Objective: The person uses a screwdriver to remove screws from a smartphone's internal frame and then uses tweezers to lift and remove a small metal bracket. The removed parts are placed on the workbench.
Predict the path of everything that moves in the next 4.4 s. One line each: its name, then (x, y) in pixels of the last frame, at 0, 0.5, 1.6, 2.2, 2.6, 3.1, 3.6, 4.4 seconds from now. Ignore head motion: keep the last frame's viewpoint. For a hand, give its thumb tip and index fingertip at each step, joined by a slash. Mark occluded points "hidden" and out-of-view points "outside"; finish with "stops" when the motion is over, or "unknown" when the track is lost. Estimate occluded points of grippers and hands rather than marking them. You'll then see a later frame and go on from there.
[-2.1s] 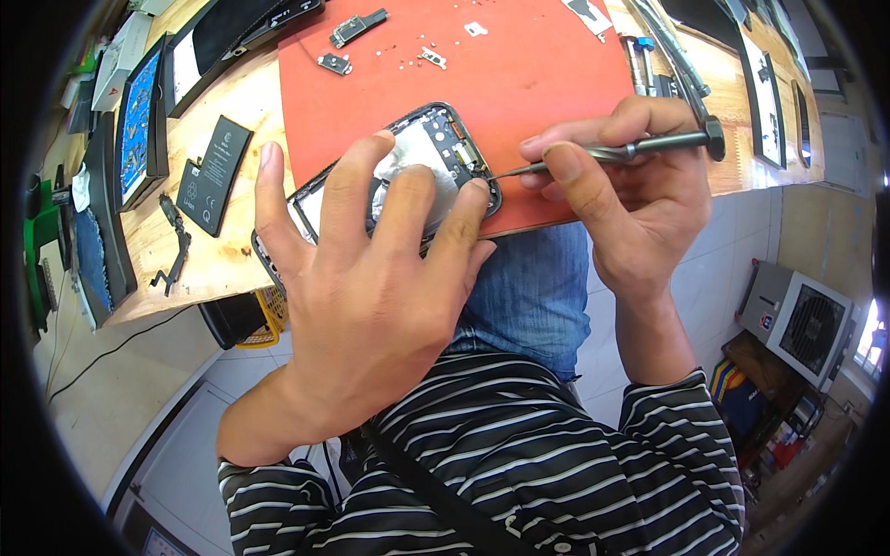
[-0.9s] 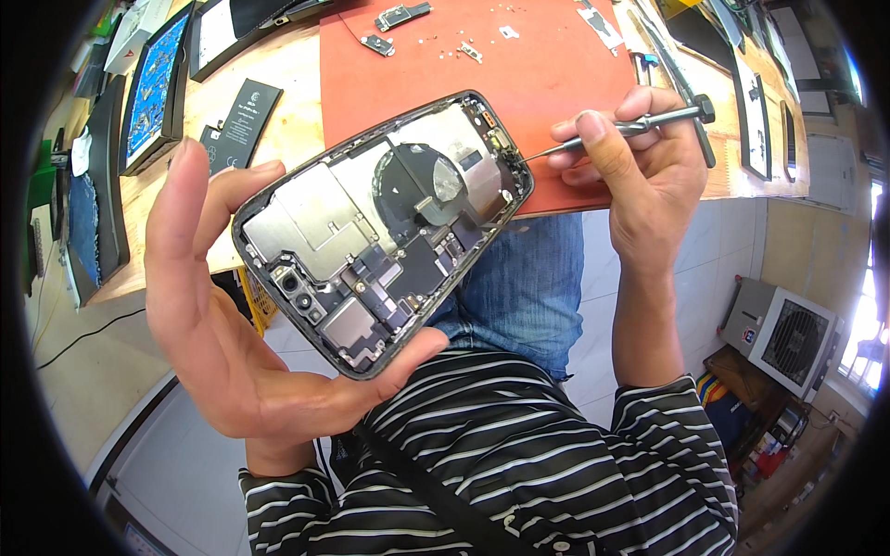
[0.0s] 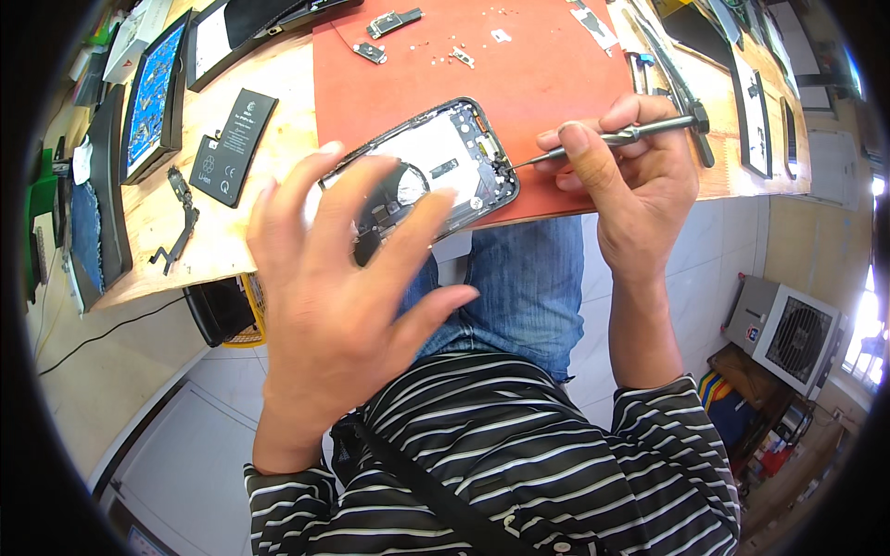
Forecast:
left hand: (449, 296)/(425, 201) (505, 279)/(485, 191) (512, 282)/(489, 193) (519, 297)/(485, 193) (521, 302)/(486, 192) (523, 304)/(481, 192) (525, 307)/(485, 192) (518, 308)/(493, 192)
right hand: (564, 131)/(598, 113) (557, 139)/(595, 115) (559, 155)/(601, 126) (562, 151)/(602, 123) (554, 156)/(593, 122) (545, 155)/(582, 121) (556, 153)/(596, 122) (565, 146)/(605, 123)

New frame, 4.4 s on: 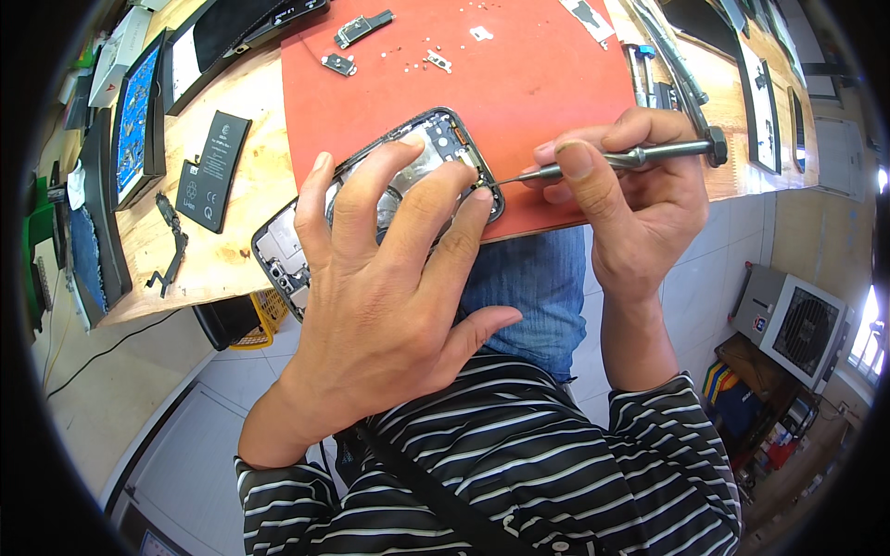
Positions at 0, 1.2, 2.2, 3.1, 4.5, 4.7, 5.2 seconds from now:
silver precision screwdriver: (612, 163) (613, 245) (619, 208) stops
right hand: (556, 154)/(601, 126) (547, 233)/(573, 205) (543, 209)/(566, 176) (530, 211)/(555, 178) (534, 202)/(557, 172) stops

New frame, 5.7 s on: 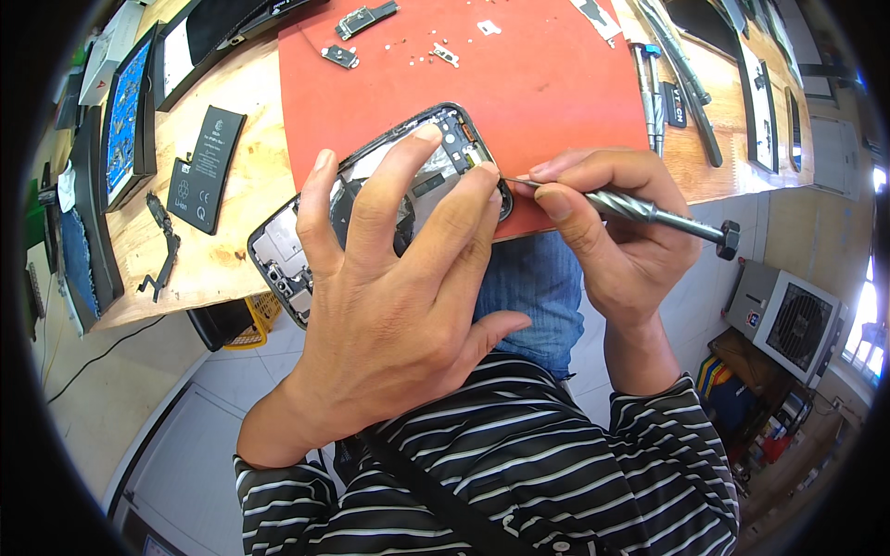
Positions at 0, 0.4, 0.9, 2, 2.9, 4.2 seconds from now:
silver precision screwdriver: (620, 206) (714, 138) (665, 113) stops
perforated metal tweezers: hidden hidden hidden (700, 30) (604, 90) (612, 104)
left hand: (519, 324)/(476, 202) (505, 321)/(465, 205) (504, 308)/(466, 199) (520, 318)/(482, 208) stops
right hand: (537, 199)/(556, 168) (637, 128)/(639, 126) (668, 72)/(676, 74) (678, 28)/(667, 10) (552, 135)/(555, 90) (551, 147)/(558, 104)

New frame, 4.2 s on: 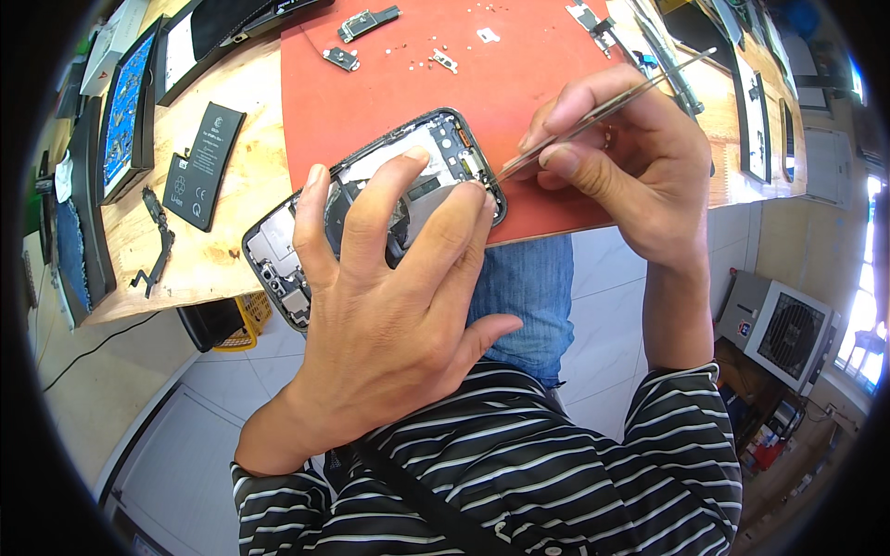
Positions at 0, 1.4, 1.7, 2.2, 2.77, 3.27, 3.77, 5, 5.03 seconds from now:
perforated metal tweezers: (606, 113) (629, 118) (550, 144) (521, 150) (508, 150) (521, 145) (530, 142) (542, 135) (545, 135)
left hand: (513, 329)/(474, 209) (513, 324)/(477, 209) (512, 319)/(480, 202) (501, 313)/(473, 204) (494, 299)/(462, 205) (490, 290)/(465, 206) (480, 283)/(466, 204) (469, 278)/(459, 205) (469, 278)/(459, 205)
right hand: (545, 154)/(553, 112) (586, 108)/(586, 143) (502, 172)/(553, 196) (495, 182)/(533, 194) (488, 183)/(533, 188) (502, 177)/(543, 192) (494, 173)/(540, 193) (505, 169)/(544, 191) (513, 168)/(544, 190)

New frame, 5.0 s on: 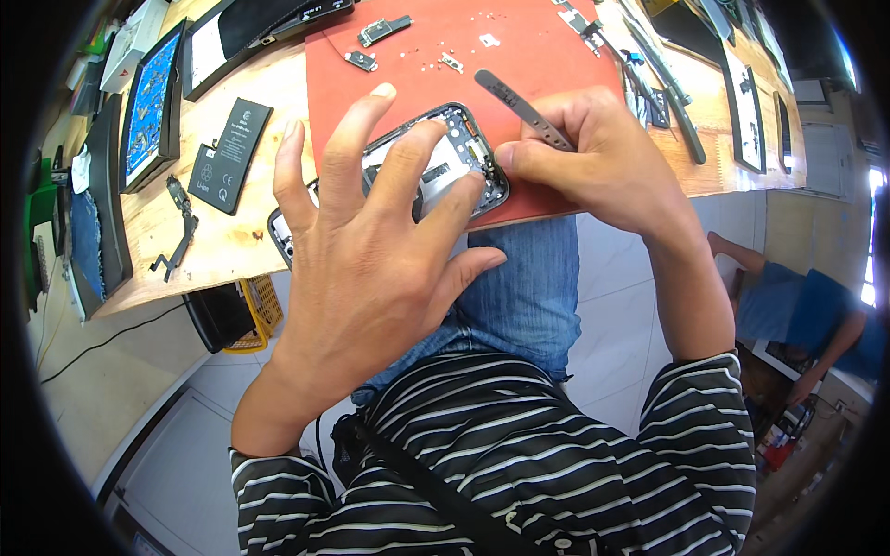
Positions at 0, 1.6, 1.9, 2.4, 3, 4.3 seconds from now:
opened smartphone frame: (388, 199) (402, 178) (402, 178) (402, 178) (389, 199) (418, 179)
perforated metal tweezers: (542, 126) hidden hidden hidden (646, 193) (623, 222)

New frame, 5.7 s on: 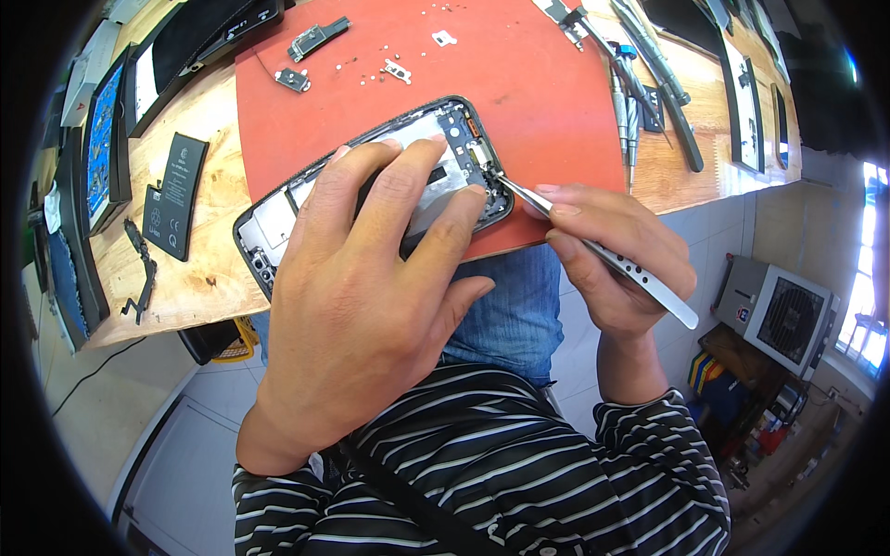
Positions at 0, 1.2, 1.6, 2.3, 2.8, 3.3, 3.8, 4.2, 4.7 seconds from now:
perforated metal tweezers: (598, 249) (627, 199) (627, 198) (624, 198) (621, 198) (621, 198) (621, 195) (622, 198) (623, 209)
left hand: (471, 290)/(477, 196) (440, 286)/(472, 195) (440, 284)/(469, 196) (452, 280)/(463, 180) (450, 284)/(462, 193) (448, 284)/(472, 193) (434, 282)/(471, 195) (454, 281)/(484, 171) (425, 224)/(484, 174)
right hand: (541, 233)/(549, 204) (577, 192)/(579, 161) (576, 189)/(575, 159) (576, 187)/(571, 158) (580, 188)/(570, 161) (580, 184)/(569, 160) (581, 182)/(570, 159) (576, 185)/(566, 162) (560, 199)/(562, 171)

